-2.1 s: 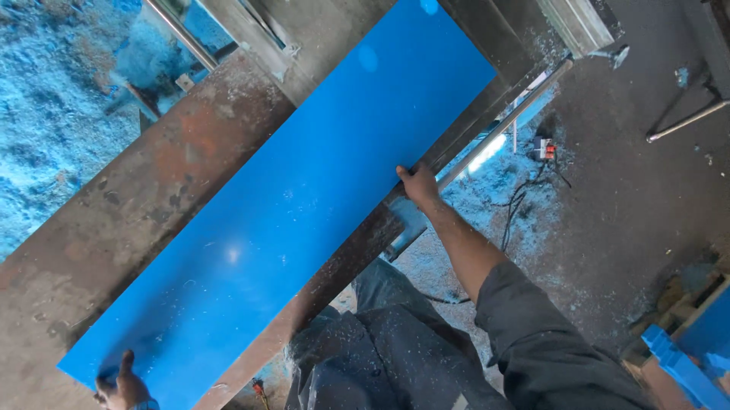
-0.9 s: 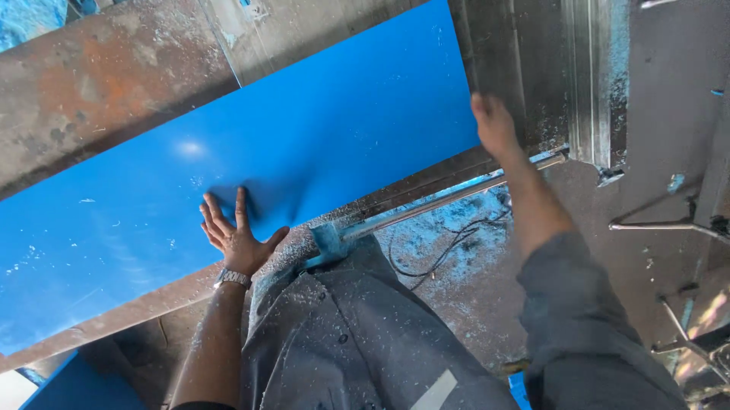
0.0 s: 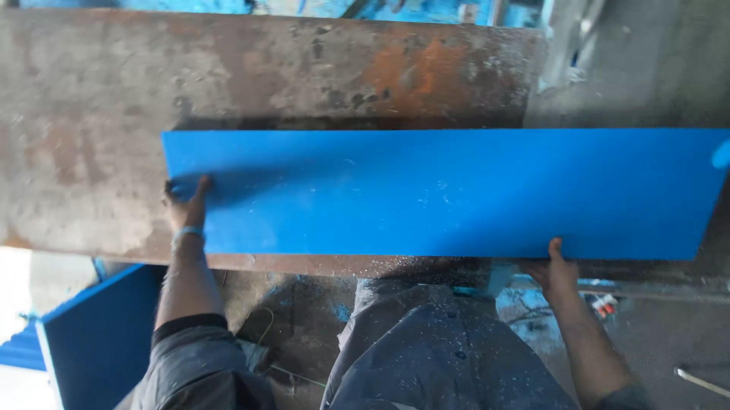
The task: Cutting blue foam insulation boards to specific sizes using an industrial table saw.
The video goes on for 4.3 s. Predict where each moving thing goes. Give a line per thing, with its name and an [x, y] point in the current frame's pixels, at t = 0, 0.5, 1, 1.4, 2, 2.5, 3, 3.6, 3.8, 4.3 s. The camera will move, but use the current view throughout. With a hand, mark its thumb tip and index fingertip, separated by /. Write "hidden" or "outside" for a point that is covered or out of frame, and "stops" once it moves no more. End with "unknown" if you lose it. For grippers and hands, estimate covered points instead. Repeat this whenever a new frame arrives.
blue foam board: [439, 194] [459, 189] [485, 188] [496, 184] [513, 182] [516, 166] [490, 123] [537, 140] [549, 138] [539, 136]
left hand: [214, 180]/[171, 181] [228, 155]/[195, 161] [251, 173]/[232, 173] [257, 172]/[236, 173] [272, 166]/[249, 167] [318, 172]/[266, 145] [409, 211]/[404, 150] [440, 215]/[436, 151] [448, 213]/[447, 152] [447, 211]/[448, 148]
right hand: [555, 241]/[553, 245] [574, 234]/[590, 243] [600, 217]/[619, 224] [618, 211]/[644, 232] [635, 210]/[650, 218] [628, 197]/[642, 202] [570, 186]/[598, 171] [597, 201]/[636, 159] [609, 202]/[647, 162] [606, 200]/[650, 159]

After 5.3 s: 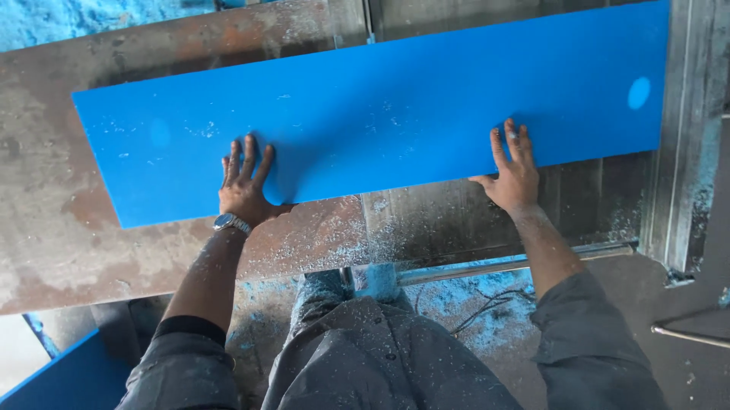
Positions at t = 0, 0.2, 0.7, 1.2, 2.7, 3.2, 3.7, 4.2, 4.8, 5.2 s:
blue foam board: [374, 116] [375, 114] [377, 109] [379, 105] [397, 67] [395, 51] [401, 27] [402, 15] [401, 6] [254, 5]
left hand: [291, 212]/[270, 146] [288, 212]/[270, 144] [288, 208]/[268, 141] [289, 203]/[269, 136] [298, 168]/[274, 98] [297, 154]/[273, 80] [296, 127]/[274, 49] [293, 110]/[275, 24] [294, 90]/[274, 2] [295, 79]/outside
right hand: [470, 178]/[495, 130] [470, 178]/[496, 128] [472, 170]/[499, 122] [474, 169]/[504, 120] [486, 140]/[519, 83] [489, 125]/[523, 65] [495, 105]/[531, 41] [499, 84]/[537, 20] [499, 65]/[539, 1] [509, 43]/outside

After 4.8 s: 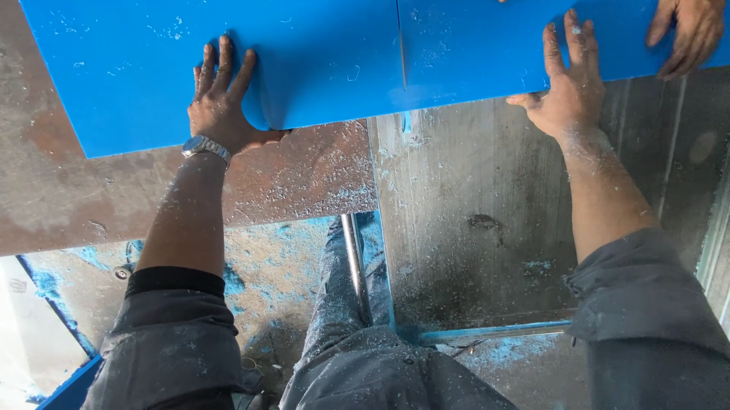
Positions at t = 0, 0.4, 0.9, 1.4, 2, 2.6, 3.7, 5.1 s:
blue foam board: [394, 48] [231, 58] [196, 54] [181, 181] [166, 302] [284, 395] [544, 334] [620, 281]
left hand: [282, 141]/[252, 54] [282, 129]/[253, 42] [248, 102]/[216, 47] unknown
right hand: [508, 102]/[554, 33] [520, 76]/[556, 9] [573, 100]/[596, 74] [479, 322]/[505, 304] [312, 344]/[325, 333] outside [641, 370]/[608, 343] [668, 325]/[661, 335]

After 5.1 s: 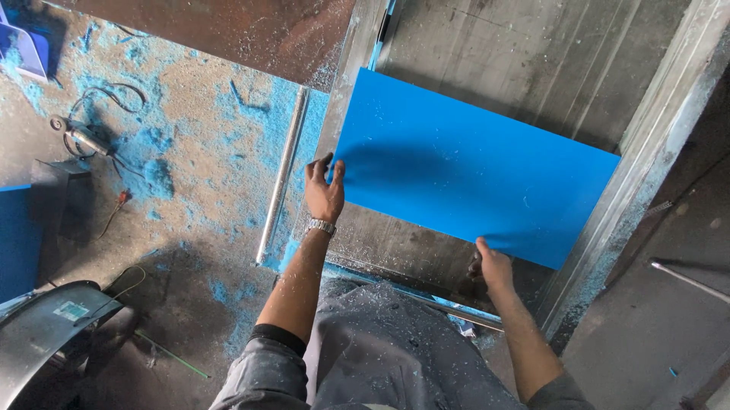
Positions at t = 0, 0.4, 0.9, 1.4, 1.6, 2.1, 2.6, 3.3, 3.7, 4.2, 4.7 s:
blue foam board: [468, 167] [469, 163] [463, 174] [467, 168] [465, 171] [478, 165] [475, 159] [480, 152] [483, 147] [488, 141] [477, 139]
left hand: [343, 163]/[332, 155] [358, 174]/[334, 153] [422, 240]/[441, 177] [424, 239]/[446, 175] [424, 237]/[446, 173] [430, 231]/[450, 168] [434, 228]/[453, 163] [438, 222]/[458, 155] [439, 220]/[460, 151] [440, 216]/[463, 145] [442, 208]/[465, 138]
right hand: [485, 238]/[478, 254] [459, 243]/[483, 221] [452, 242]/[489, 196] [457, 241]/[493, 192] [457, 241]/[492, 191] [460, 236]/[495, 190] [460, 230]/[494, 184] [464, 224]/[500, 176] [465, 221]/[502, 173] [468, 216]/[506, 167] [468, 210]/[508, 160]

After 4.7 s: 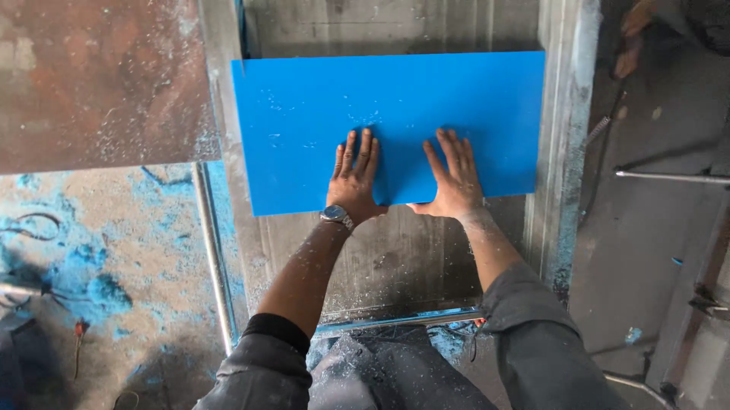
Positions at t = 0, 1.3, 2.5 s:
blue foam board: [390, 131] [404, 103] [400, 61]
left hand: [384, 211]/[376, 138] [382, 195]/[372, 113] [382, 155]/[369, 66]
right hand: [411, 202]/[428, 142] [411, 182]/[426, 119] [411, 145]/[427, 75]

